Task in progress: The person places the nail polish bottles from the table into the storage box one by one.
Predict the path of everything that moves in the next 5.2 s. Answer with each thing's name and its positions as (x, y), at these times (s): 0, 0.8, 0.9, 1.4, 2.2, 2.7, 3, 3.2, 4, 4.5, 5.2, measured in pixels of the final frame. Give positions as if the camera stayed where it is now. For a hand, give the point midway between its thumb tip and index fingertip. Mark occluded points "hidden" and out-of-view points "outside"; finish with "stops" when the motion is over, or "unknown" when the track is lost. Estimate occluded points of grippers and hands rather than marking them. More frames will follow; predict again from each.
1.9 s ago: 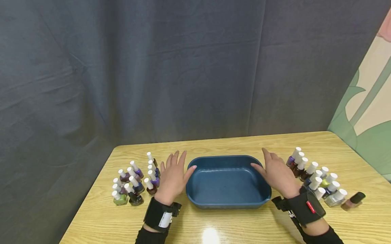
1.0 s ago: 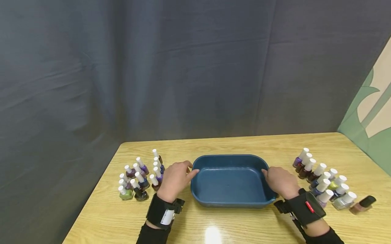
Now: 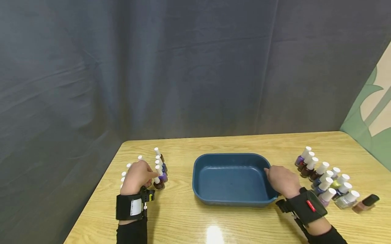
dark red nail polish bottle with white cap: (158, 182) (163, 176) (165, 176) (196, 172) (203, 189) stops
left hand: (159, 179) (161, 174) (165, 171) (196, 168) (206, 184) (208, 185) (209, 186) (206, 181) (161, 170) (165, 170) (166, 171)

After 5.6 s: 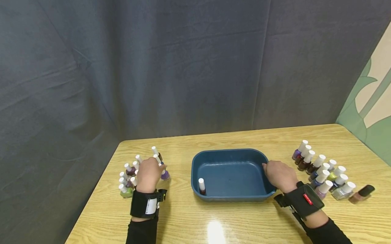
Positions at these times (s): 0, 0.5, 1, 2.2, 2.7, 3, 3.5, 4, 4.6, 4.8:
purple nail polish bottle with white cap: (164, 173) (173, 167) (184, 157) (209, 183) (208, 186) stops
left hand: (167, 170) (175, 167) (186, 157) (216, 179) (215, 183) (215, 185) (215, 185) (216, 184) (163, 154) (157, 160)

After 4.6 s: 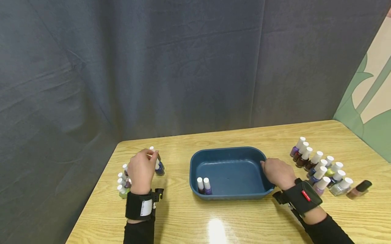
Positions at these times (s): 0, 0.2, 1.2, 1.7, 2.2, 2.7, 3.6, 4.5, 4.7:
blue nail polish bottle with white cap: (158, 168) (158, 168) (158, 164) (168, 158) (201, 158) (214, 174) (214, 184) stops
left hand: (161, 154) (155, 160) (156, 163) (169, 154) (202, 155) (218, 170) (220, 181) (219, 186) (219, 186)

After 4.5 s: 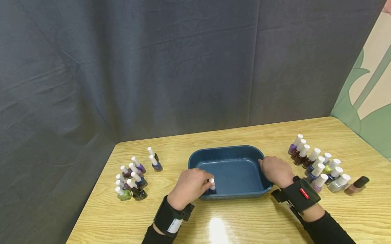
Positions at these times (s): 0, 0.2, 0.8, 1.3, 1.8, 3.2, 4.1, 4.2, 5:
blue nail polish bottle with white cap: (156, 163) (156, 163) (156, 163) (156, 163) (155, 164) (168, 155) (212, 168) (215, 171) (221, 187)
left hand: (218, 185) (218, 186) (218, 182) (189, 158) (159, 155) (172, 152) (219, 164) (222, 167) (228, 178)

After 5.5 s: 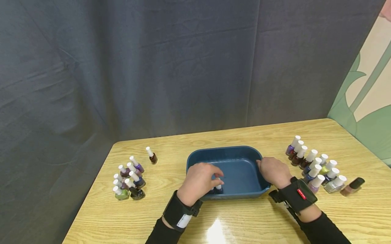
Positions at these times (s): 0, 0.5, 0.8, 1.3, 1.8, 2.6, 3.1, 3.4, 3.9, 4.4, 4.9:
dark brown nail polish bottle with white cap: (152, 155) (152, 155) (152, 155) (152, 155) (152, 155) (151, 150) (159, 142) (188, 145) (222, 167) (228, 180) (226, 185)
left hand: (228, 180) (228, 181) (227, 180) (200, 156) (152, 148) (154, 151) (157, 137) (186, 138) (224, 160) (235, 176) (232, 184)

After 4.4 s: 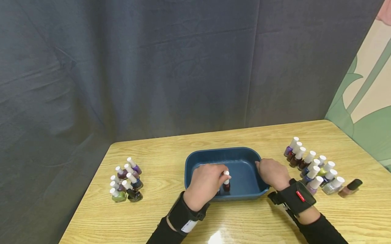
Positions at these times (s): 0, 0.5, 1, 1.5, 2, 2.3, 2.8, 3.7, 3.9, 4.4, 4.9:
wide navy nail polish bottle with white cap: (135, 181) (135, 181) (135, 181) (135, 181) (135, 181) (135, 181) (135, 181) (143, 170) (153, 166) (201, 164) (232, 179)
left hand: (234, 178) (231, 185) (231, 188) (232, 187) (205, 163) (157, 157) (135, 176) (142, 166) (153, 162) (203, 161) (236, 174)

